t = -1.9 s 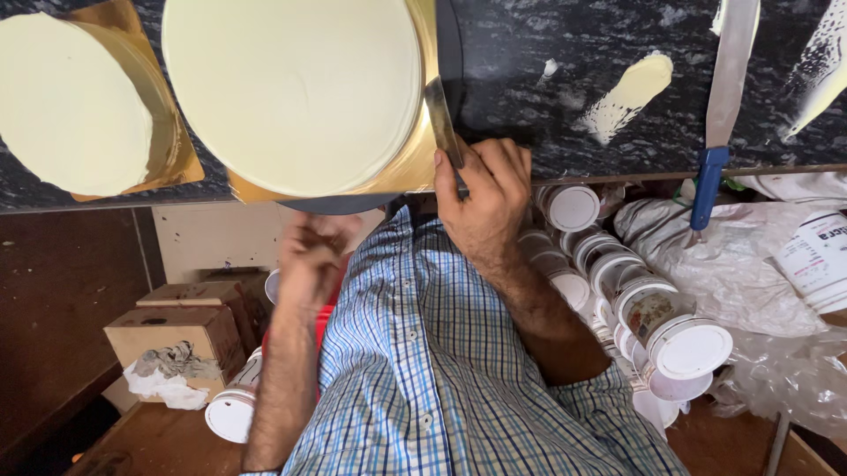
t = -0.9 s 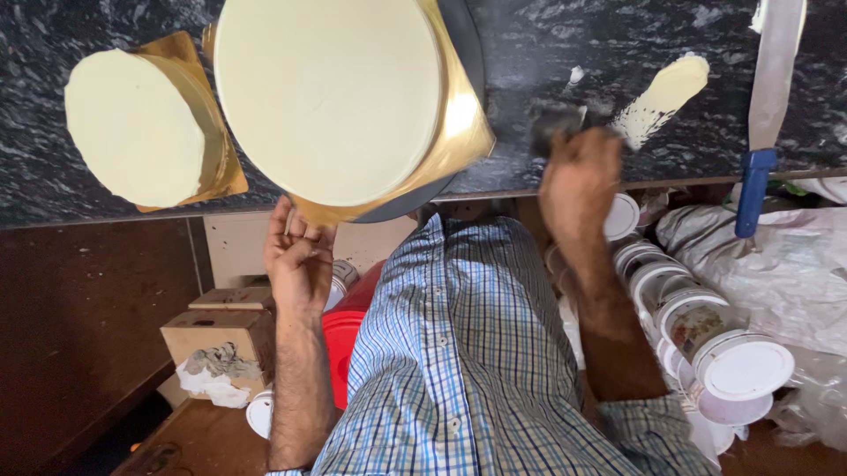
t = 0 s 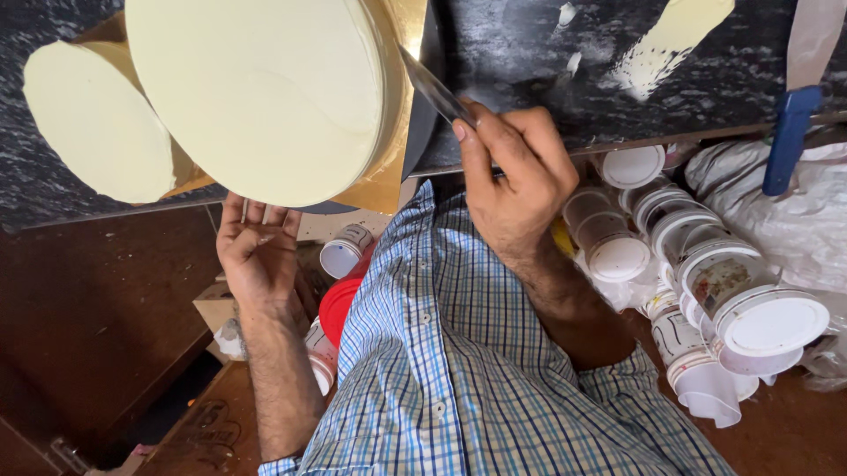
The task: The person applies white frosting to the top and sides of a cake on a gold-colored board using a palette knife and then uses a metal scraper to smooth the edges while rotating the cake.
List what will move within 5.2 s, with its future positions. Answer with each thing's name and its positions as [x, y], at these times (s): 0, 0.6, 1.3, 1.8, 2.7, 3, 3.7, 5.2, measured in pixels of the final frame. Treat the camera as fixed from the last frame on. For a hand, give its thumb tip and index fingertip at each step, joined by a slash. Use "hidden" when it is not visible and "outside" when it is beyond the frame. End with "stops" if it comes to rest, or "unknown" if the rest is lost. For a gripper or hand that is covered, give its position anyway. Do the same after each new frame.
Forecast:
smooth frosted cake on gold board: [258, 77] [259, 80] [257, 76] [248, 73] [245, 75] [242, 69] [251, 74] [259, 79]
flat rectangular metal scraper: [437, 90] [426, 96] [438, 56] [435, 47] [390, 85] [418, 60] [399, 89] [400, 89]
round dark cake turntable: [312, 93] [309, 90] [303, 85] [300, 86] [295, 86] [294, 83] [296, 86] [302, 90]
right hand: [459, 126]/[470, 104] [452, 116]/[459, 98] [454, 106]/[465, 98] [444, 103]/[453, 104] [420, 122]/[430, 108] [429, 112]/[438, 107] [428, 119]/[433, 102] [419, 124]/[429, 107]

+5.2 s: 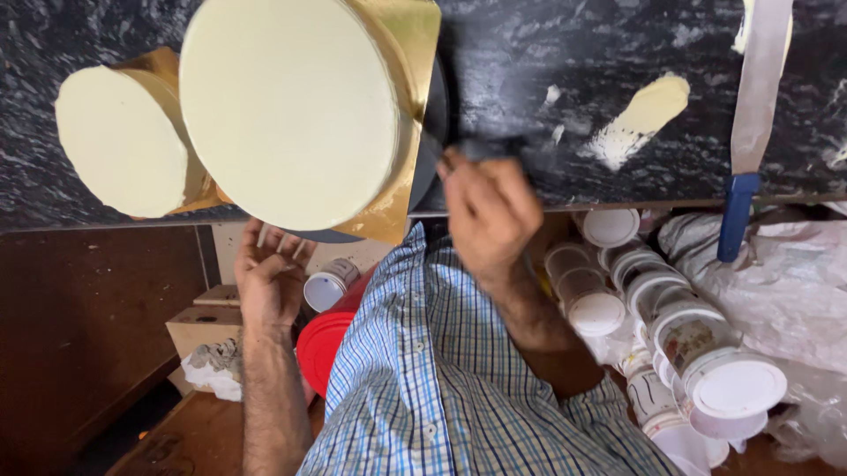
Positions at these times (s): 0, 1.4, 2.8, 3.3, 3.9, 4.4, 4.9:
flat rectangular metal scraper: [429, 139] [454, 112] [448, 97] [440, 124] [438, 109] [448, 95] [447, 107]
right hand: [443, 170]/[453, 157] [477, 142]/[488, 134] [471, 141]/[480, 126] [467, 139]/[473, 134] [446, 158]/[453, 156] [457, 147]/[465, 155] [462, 144]/[473, 131]

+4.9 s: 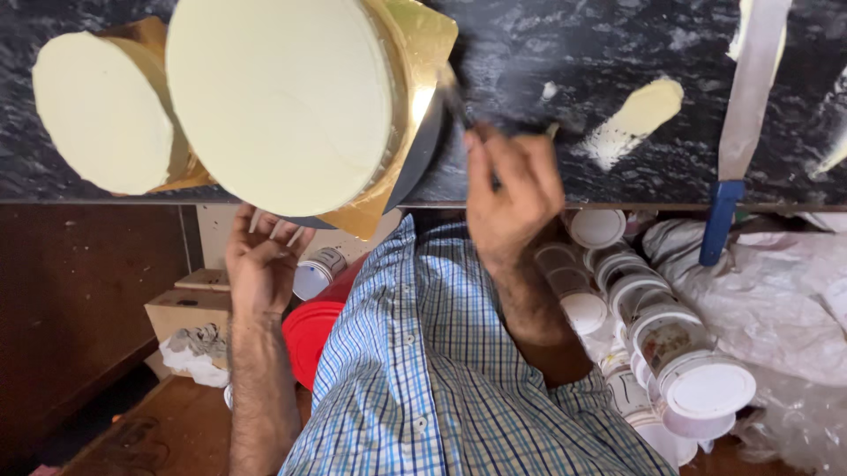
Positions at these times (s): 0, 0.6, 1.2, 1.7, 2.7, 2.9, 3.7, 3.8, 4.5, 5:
smooth frosted cake on gold board: [282, 98] [346, 59] [329, 65] [102, 70] [37, 31] stops
rough-edged frosted cake on gold board: [106, 114] [106, 114] [106, 114] [106, 114] [106, 114] [106, 114] [155, 112] [159, 112] [388, 103] [391, 91]
flat rectangular metal scraper: [455, 100] [553, 101] stops
round dark cake turntable: [327, 111] [361, 120] stops
left hand: [284, 247]/[258, 195] [218, 145]/[263, 150] [245, 177]/[265, 167] [79, 220]/[82, 189] [110, 177]/[116, 168] [148, 200]/[114, 180] [156, 188]/[166, 175] [160, 197]/[168, 181] [326, 204]/[336, 207] [321, 202]/[333, 194]
right hand: [469, 138]/[481, 125] [536, 131]/[548, 106] [494, 111]/[496, 90] [411, 135]/[407, 120] [244, 190]/[241, 165] [265, 182]/[269, 155] [258, 184]/[256, 167] [272, 185]/[268, 165] [501, 212]/[505, 199] [564, 131]/[570, 89]

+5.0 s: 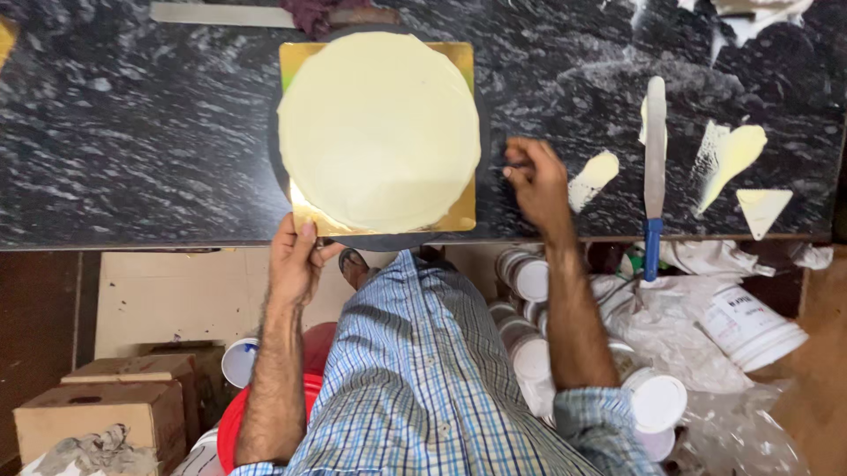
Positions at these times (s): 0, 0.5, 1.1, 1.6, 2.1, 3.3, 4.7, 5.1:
rough-edged frosted cake on gold board: [379, 132] [385, 129] [379, 119] [389, 117] [386, 116] [361, 141] stops
flat rectangular metal scraper: [498, 148] [492, 182] [484, 223] [473, 227] [476, 217] [487, 183] [486, 177] [486, 176]
round dark cake turntable: [380, 139] [380, 139] [380, 139] [380, 139] [380, 139] [395, 155] stops
left hand: [306, 222]/[316, 216] [335, 236]/[344, 220] [321, 228]/[296, 199] [325, 223]/[307, 197] [338, 227]/[319, 204] [355, 281]/[341, 230] [333, 273]/[306, 214] [359, 294]/[354, 240]
right hand: [505, 170]/[508, 141] [500, 174]/[519, 131] [499, 217]/[490, 199] [481, 214]/[481, 205] [492, 202]/[491, 193] [485, 201]/[484, 192] [486, 196]/[484, 184] [486, 196]/[486, 183]

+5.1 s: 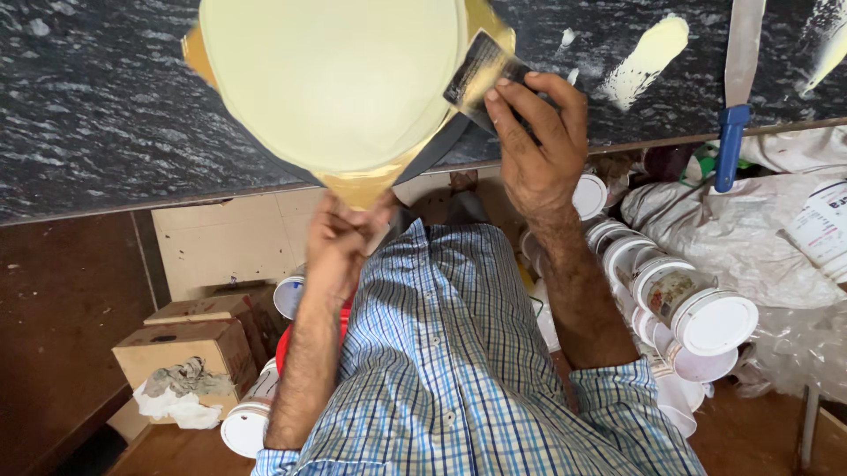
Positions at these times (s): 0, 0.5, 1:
round dark cake turntable: [360, 71] [362, 71] [374, 59]
left hand: [365, 243]/[354, 182] [375, 258]/[377, 200] [375, 253]/[372, 192]

